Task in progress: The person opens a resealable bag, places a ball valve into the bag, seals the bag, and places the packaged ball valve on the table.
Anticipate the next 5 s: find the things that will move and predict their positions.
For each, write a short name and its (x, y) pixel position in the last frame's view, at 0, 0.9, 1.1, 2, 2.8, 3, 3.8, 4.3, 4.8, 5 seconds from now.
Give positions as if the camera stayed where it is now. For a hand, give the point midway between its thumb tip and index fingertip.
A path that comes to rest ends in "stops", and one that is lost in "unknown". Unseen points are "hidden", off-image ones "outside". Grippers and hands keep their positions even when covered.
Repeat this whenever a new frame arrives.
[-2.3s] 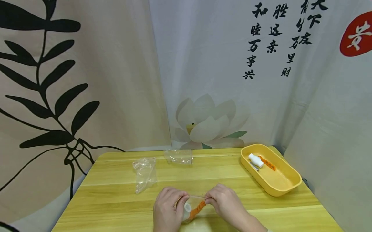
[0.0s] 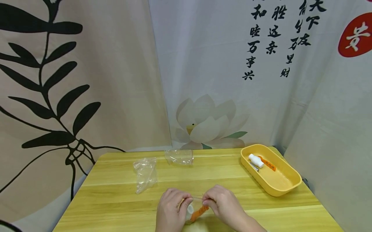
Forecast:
left hand: (189, 198) (191, 201) (191, 199) (192, 203) (188, 199) (188, 198) (193, 214) (191, 217) stops

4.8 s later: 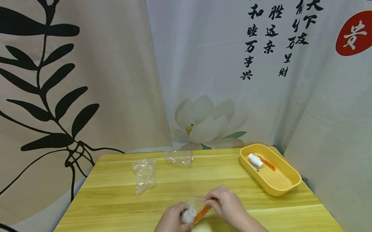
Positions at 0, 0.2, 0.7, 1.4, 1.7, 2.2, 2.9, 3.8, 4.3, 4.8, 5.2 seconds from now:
clear resealable bag containing a white ball valve with orange handle: (195, 211) (196, 210) (194, 206) (193, 202) (193, 196) (201, 176) (200, 165) (182, 162) (186, 161) stops
empty clear resealable bag: (178, 158) (178, 158) (178, 158) (178, 158) (178, 158) (178, 158) (178, 158) (165, 157) stops
left hand: (189, 218) (189, 216) (188, 214) (187, 210) (188, 203) (197, 181) (198, 167) (181, 162) (182, 163) (168, 159) (169, 166)
right hand: (202, 202) (203, 201) (213, 199) (219, 204) (220, 201) (220, 202) (219, 205) (215, 209) (215, 210) (215, 211) (215, 214)

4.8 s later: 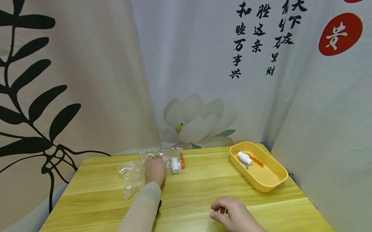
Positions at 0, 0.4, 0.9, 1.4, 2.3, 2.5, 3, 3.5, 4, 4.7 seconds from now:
empty clear resealable bag: (153, 158) (152, 160) (148, 166) (152, 174) (163, 184) (168, 185) (174, 190) (185, 201) (186, 200) (184, 197)
left hand: (158, 160) (159, 167) (153, 171) (153, 183) (162, 192) (161, 188) (170, 194) (182, 206) (180, 207) (180, 204)
right hand: (206, 212) (207, 215) (206, 217) (206, 214) (203, 213) (202, 213) (200, 212) (187, 205) stops

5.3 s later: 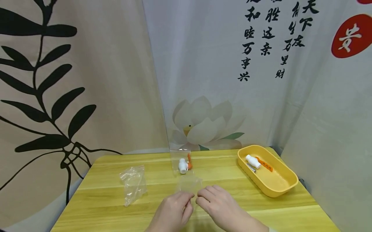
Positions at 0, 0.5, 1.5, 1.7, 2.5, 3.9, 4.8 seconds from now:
empty clear resealable bag: (191, 195) (193, 198) (195, 199) (195, 199) (197, 200) stops
left hand: (188, 199) (189, 204) (184, 207) (188, 206) (187, 217) (184, 210) (186, 206)
right hand: (195, 201) (197, 203) (203, 200) (199, 206) (210, 209) (201, 208) (204, 201)

